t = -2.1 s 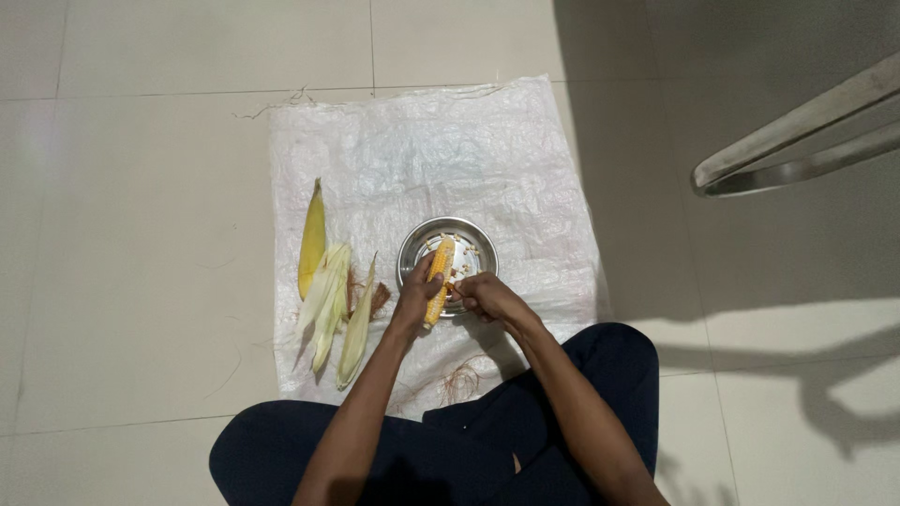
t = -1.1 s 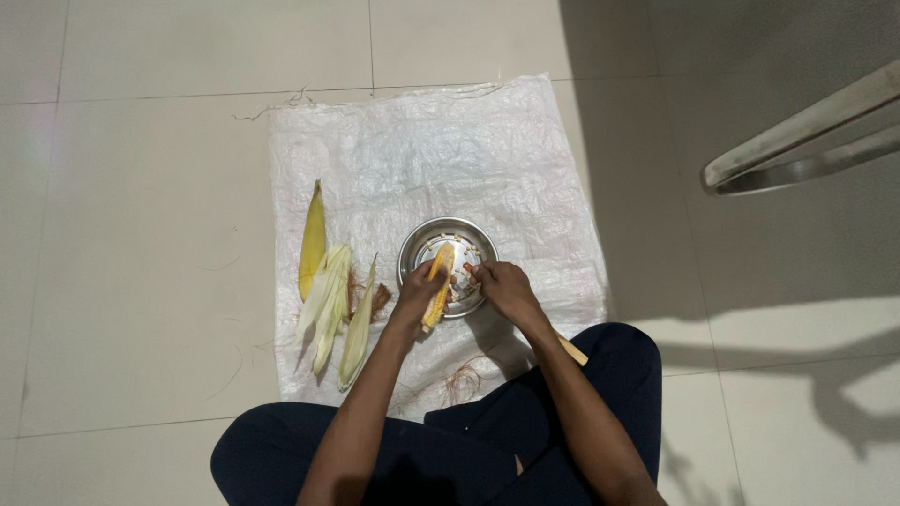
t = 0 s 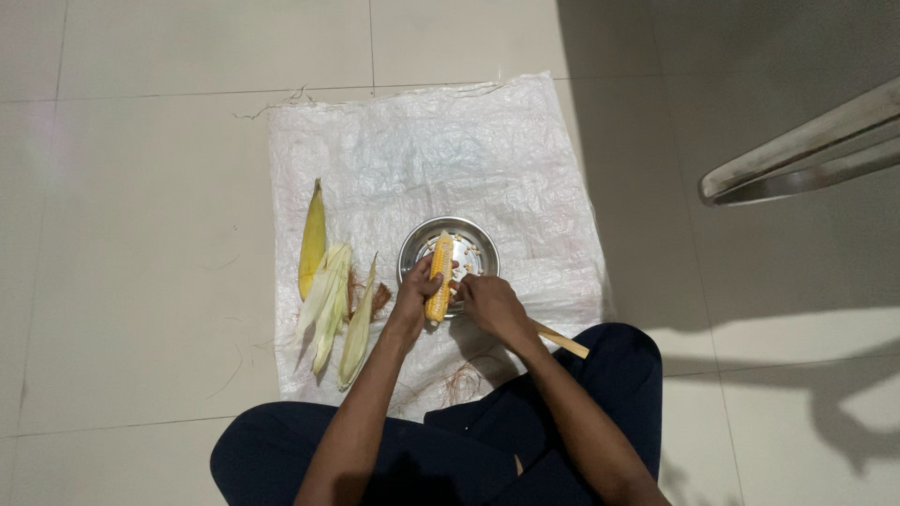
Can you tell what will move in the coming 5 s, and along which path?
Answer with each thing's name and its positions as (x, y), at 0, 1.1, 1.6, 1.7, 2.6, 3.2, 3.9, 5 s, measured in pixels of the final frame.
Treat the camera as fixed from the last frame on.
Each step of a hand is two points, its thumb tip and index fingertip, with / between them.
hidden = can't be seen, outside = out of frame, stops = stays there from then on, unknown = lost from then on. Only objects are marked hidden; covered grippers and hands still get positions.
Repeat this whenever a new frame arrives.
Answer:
flat wooden stick: (554, 336) (568, 346) (568, 342) (568, 342) (572, 349) (574, 355) (563, 341) (572, 351)
right hand: (459, 289)/(464, 294) (473, 268)/(475, 285) (475, 268)/(477, 283) (475, 272)/(475, 286) (457, 285)/(461, 305) (478, 270)/(479, 288) (465, 286)/(470, 299) (461, 281)/(460, 297)

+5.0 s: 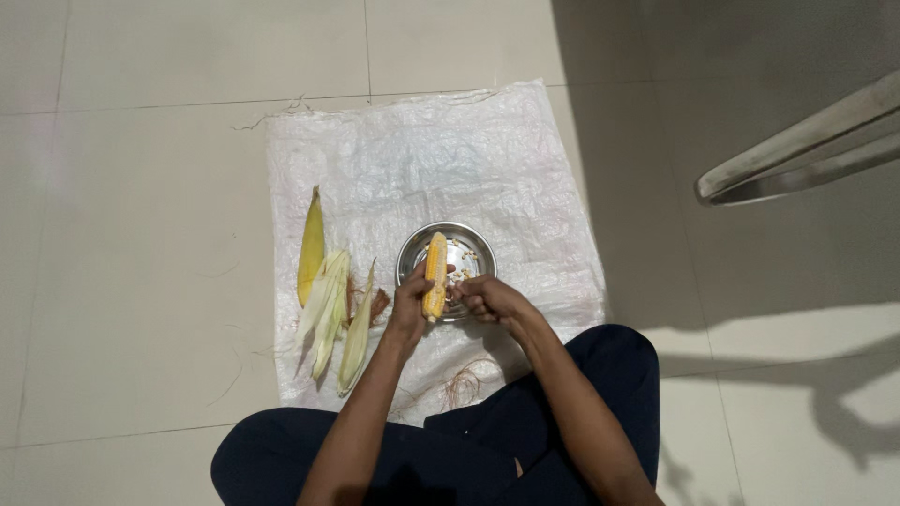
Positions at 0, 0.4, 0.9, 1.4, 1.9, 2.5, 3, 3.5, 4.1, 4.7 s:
flat wooden stick: (570, 354) (574, 357) (569, 347) (566, 344) (556, 353) (550, 340) hidden hidden (570, 355) (565, 350)
left hand: (430, 281)/(441, 257) (448, 288)/(442, 252) (439, 279)/(438, 256) (428, 265)/(440, 266) (427, 267)/(433, 253) (429, 270)/(432, 247) (438, 275)/(432, 252) (441, 282)/(442, 253) (433, 267)/(443, 258) (442, 271)/(438, 256)
right hand: (459, 285)/(458, 301) (472, 274)/(472, 294) (470, 275)/(472, 294) (466, 282)/(471, 297) (457, 286)/(458, 289) (457, 288)/(460, 292) (457, 288)/(453, 303) (474, 274)/(470, 289) (473, 276)/(473, 288) (468, 281)/(470, 294)

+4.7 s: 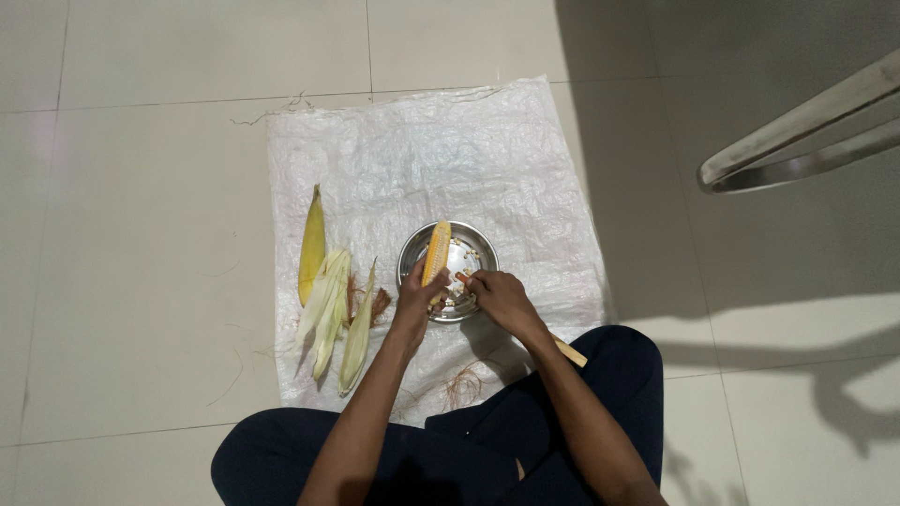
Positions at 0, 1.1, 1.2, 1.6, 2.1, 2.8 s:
right hand: (469, 279)/(471, 293) (459, 295)/(464, 299) (459, 297)/(462, 299) (465, 282)/(460, 296) stops

